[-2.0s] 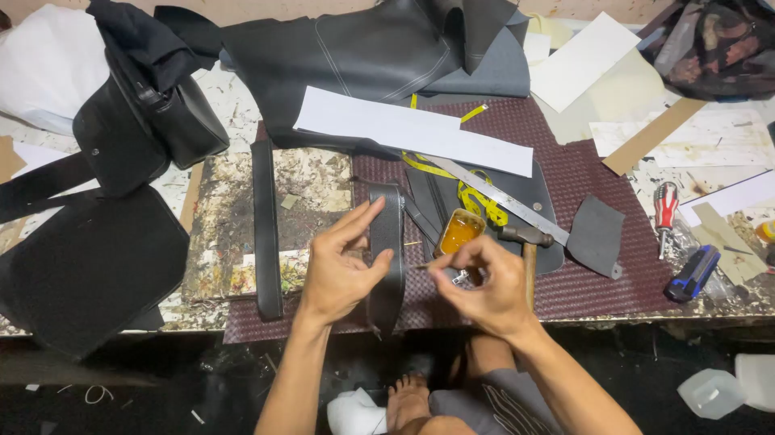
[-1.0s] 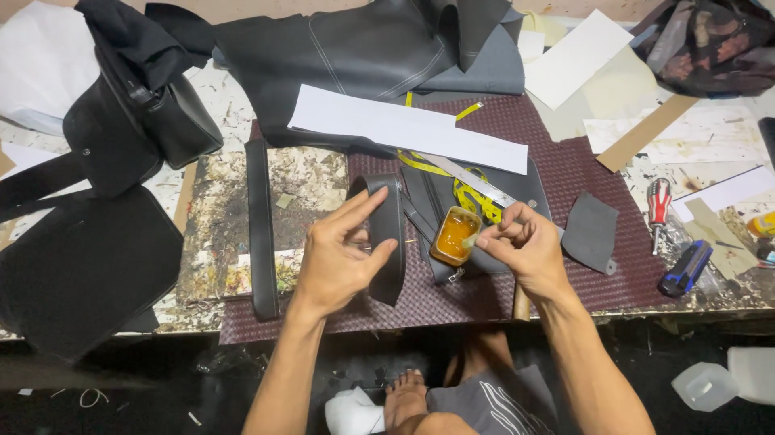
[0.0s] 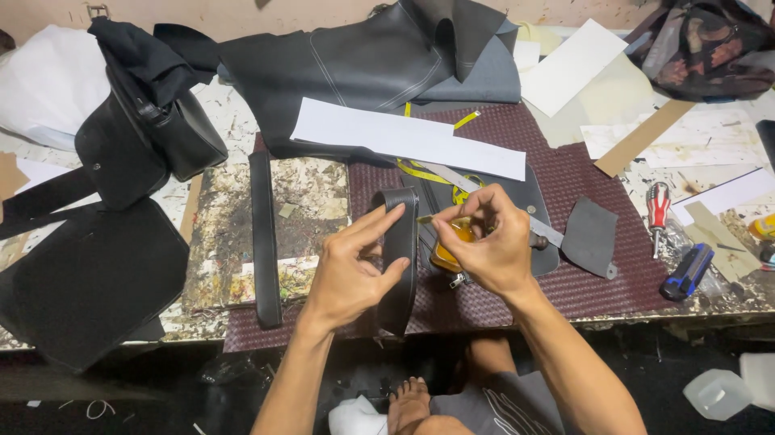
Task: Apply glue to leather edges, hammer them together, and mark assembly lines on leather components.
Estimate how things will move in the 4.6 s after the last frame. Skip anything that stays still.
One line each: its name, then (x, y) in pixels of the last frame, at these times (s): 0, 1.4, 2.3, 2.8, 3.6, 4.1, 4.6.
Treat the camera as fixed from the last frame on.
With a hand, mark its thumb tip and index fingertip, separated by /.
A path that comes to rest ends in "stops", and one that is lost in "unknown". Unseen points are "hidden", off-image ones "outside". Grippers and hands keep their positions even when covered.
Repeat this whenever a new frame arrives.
black stitched leather strap: (400, 242) (397, 225) (405, 214) stops
small flat glue applicator stick: (429, 219) (422, 247) (442, 223) (428, 241) (449, 238) (429, 226) (429, 222)
left hand: (400, 263)/(402, 209) (398, 247)/(398, 187) (403, 237)/(404, 187) (402, 238)/(402, 177) (397, 231)/(400, 194) (404, 246)/(406, 185) (404, 248)/(406, 185)
right hand: (436, 221)/(463, 216) (432, 249)/(460, 247) (454, 226)/(486, 227) (441, 246)/(470, 245) (466, 240)/(497, 244) (443, 229)/(472, 232) (445, 223)/(468, 238)

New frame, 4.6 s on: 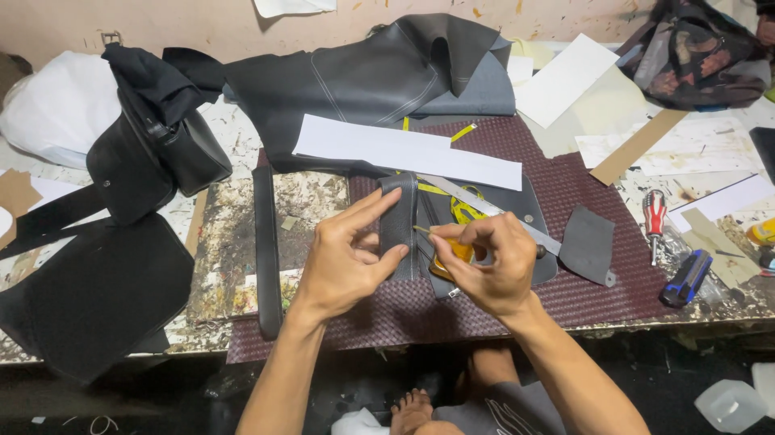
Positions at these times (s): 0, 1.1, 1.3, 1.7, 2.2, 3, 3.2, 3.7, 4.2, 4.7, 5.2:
black stitched leather strap: (398, 217) (394, 214) (395, 214) (398, 215) (390, 212) (389, 210) (398, 215) (400, 215) (375, 203) (268, 130) (196, 79)
small flat glue applicator stick: (423, 230) (421, 259) (429, 242) (424, 239) (427, 246) (432, 242) (426, 224) (424, 230) (462, 266) (506, 284) (513, 286)
left hand: (399, 255)/(400, 195) (394, 244)/(394, 192) (397, 247)/(397, 193) (398, 253)/(402, 195) (390, 248)/(393, 187) (390, 248)/(391, 184) (398, 255)/(401, 194) (400, 255)/(404, 193) (378, 246)/(369, 178) (275, 152)/(238, 93) (203, 93)/(151, 45)
right hand: (438, 231)/(460, 244) (435, 264)/(456, 288) (447, 243)/(469, 262) (437, 242)/(466, 229) (444, 247)/(467, 255) (446, 240)/(468, 250) (439, 225)/(464, 235) (438, 229)/(462, 238) (477, 271)/(508, 277) (518, 290)/(550, 291) (526, 290)/(558, 294)

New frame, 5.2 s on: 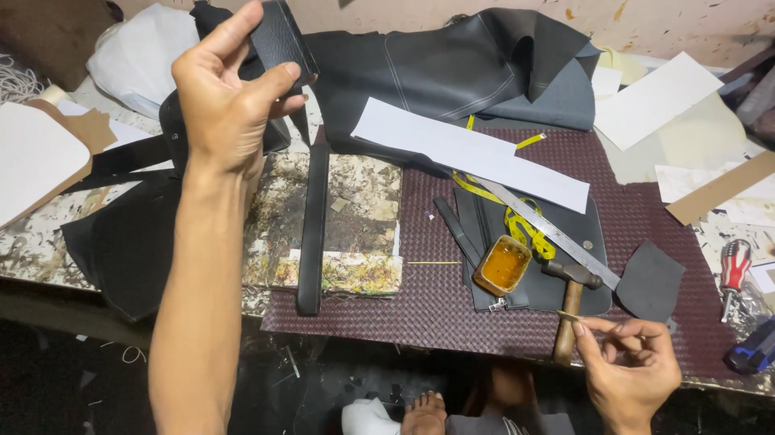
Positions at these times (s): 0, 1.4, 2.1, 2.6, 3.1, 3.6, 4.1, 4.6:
black stitched leather strap: (285, 48) (343, 76) (359, 198) (348, 224) stops
small flat glue applicator stick: (568, 317) (576, 333) (567, 334) (568, 338) (716, 373) (668, 323) (641, 286) (617, 307)
small dark grey leather piece: (650, 280) (650, 280) (650, 280) (650, 280) (650, 280) (650, 280) (656, 273) (609, 284)
left hand: (300, 65)/(257, 9) (352, 30)/(317, 0) (379, 264)/(367, 233) (340, 315)/(326, 295) (427, 418)/(430, 402) (536, 373)/(544, 358) (495, 417)/(502, 404) (493, 377)/(510, 368)
right hand: (582, 323)/(619, 335) (588, 337)/(618, 356) (578, 337)/(604, 355) (580, 346)/(609, 360) (726, 381)/(757, 400) (667, 332)/(680, 327) (646, 291)/(664, 293) (623, 319)/(643, 304)

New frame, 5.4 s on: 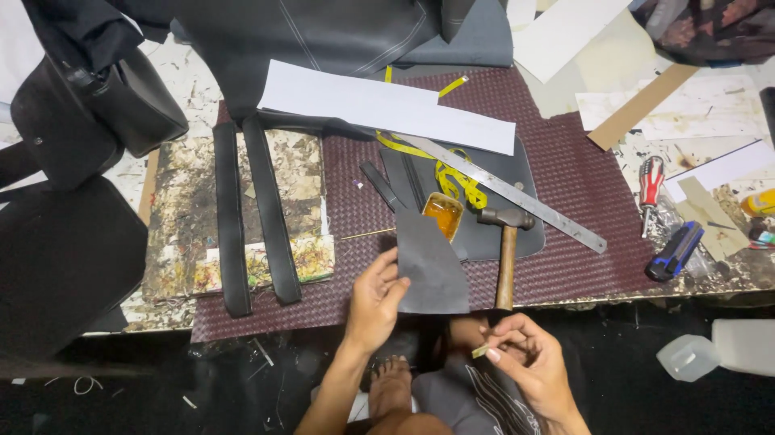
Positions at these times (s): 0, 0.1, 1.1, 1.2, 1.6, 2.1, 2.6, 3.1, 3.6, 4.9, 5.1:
small flat glue applicator stick: (481, 350) (511, 349) (413, 285) (388, 275) (365, 278) (373, 277) (381, 272) (377, 270) (377, 274) (505, 382) (481, 395)
small dark grey leather piece: (430, 266) (454, 276) (533, 216) stops
black fabric lining with zipper: outside outside outside outside outside outside outside outside outside (447, 380) (434, 379)
rounded black leather panel: (61, 266) (61, 266) (61, 266) (61, 266) (61, 266) (61, 266) (86, 269) (15, 258) (47, 280) stops
left hand: (413, 281)/(412, 251) (434, 272)/(430, 241) (393, 356)/(389, 352) (367, 385)/(359, 374) (309, 410)/(328, 394) (224, 363)/(230, 349) outside outside outside (383, 408)/(383, 409) (374, 412)/(361, 418)
right hand: (488, 354)/(498, 338) (518, 354)/(524, 337) (422, 287)/(429, 276) (396, 276)/(404, 270) (375, 276)/(382, 271) (382, 273)/(389, 271) (388, 270)/(396, 270) (384, 267)/(392, 267) (386, 270)/(392, 270) (515, 379)/(522, 361) (484, 393)/(489, 371)

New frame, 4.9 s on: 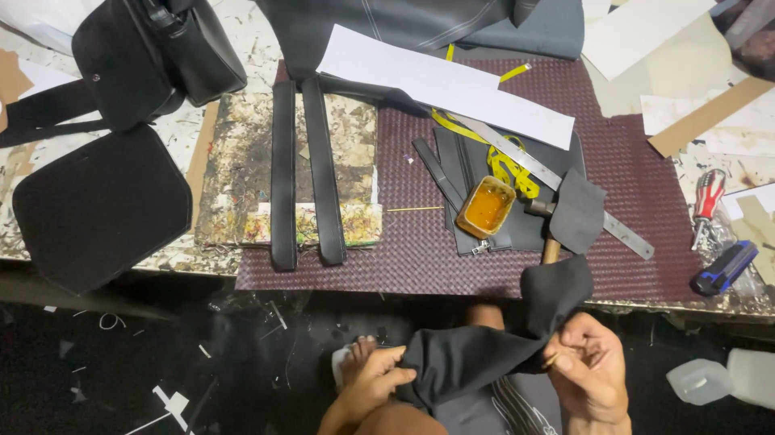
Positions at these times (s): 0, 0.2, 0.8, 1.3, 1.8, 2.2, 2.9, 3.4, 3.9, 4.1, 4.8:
small flat glue applicator stick: (550, 360) (526, 368) (469, 391) (454, 369) (485, 351) (503, 340) (488, 318) (481, 335) (441, 250) (432, 227) (459, 304)
black fabric lining with zipper: (490, 350) (476, 348) (452, 324) (421, 320) (429, 333) (418, 324) (417, 324) (431, 332) (412, 339) (401, 342) (416, 322)
left hand: (416, 371)/(416, 373) (404, 375)/(391, 379) (454, 326)/(459, 313) (406, 298)/(421, 289) (372, 297)/(372, 282) (371, 290)/(383, 270) (406, 313)/(419, 294) (427, 334)/(443, 318) (396, 326)/(416, 312) (379, 329)/(401, 315) (410, 317)/(427, 299)
right hand: (561, 358)/(569, 342) (530, 367)/(536, 347) (474, 387)/(480, 367) (457, 368)/(465, 356) (489, 353)/(500, 342) (505, 341)/(516, 332) (492, 320)/(500, 308) (489, 333)/(494, 319) (447, 252)/(456, 240) (441, 228)/(447, 218) (465, 306)/(472, 286)

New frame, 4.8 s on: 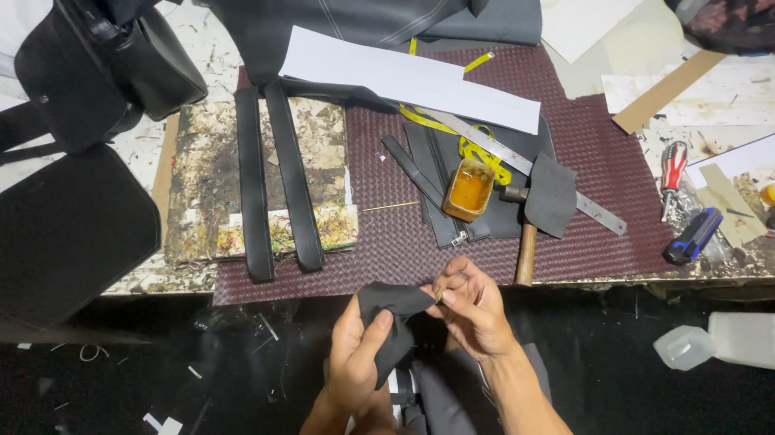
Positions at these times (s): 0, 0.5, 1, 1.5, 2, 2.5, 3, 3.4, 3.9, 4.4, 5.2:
small flat glue applicator stick: (438, 294) (474, 202) (481, 304) (505, 349) (503, 326) (493, 348) (522, 290) (519, 315) (509, 287) (500, 302) (435, 200)
black fabric lining with zipper: (395, 317) (397, 279) (432, 303) (451, 340) (457, 353) (455, 333) (452, 352) hidden hidden hidden (394, 348)
left hand: (387, 312)/(404, 292) (393, 354)/(374, 332) (458, 377)/(436, 367) (472, 302)/(480, 305) (440, 325)/(438, 322) (444, 336)/(438, 321) (441, 325)/(428, 342) (446, 399)/(414, 351) (431, 381)/(430, 369) (422, 357)/(412, 350) (363, 365)/(366, 350)
right hand: (444, 295)/(451, 274) (487, 217)/(485, 168) (488, 301)/(487, 280) (511, 344)/(507, 318) (507, 328)/(501, 296) (499, 343)/(511, 332) (530, 300)/(545, 291) (527, 310)/(537, 300) (515, 292)/(527, 284) (504, 302)/(515, 296) (443, 200)/(448, 197)

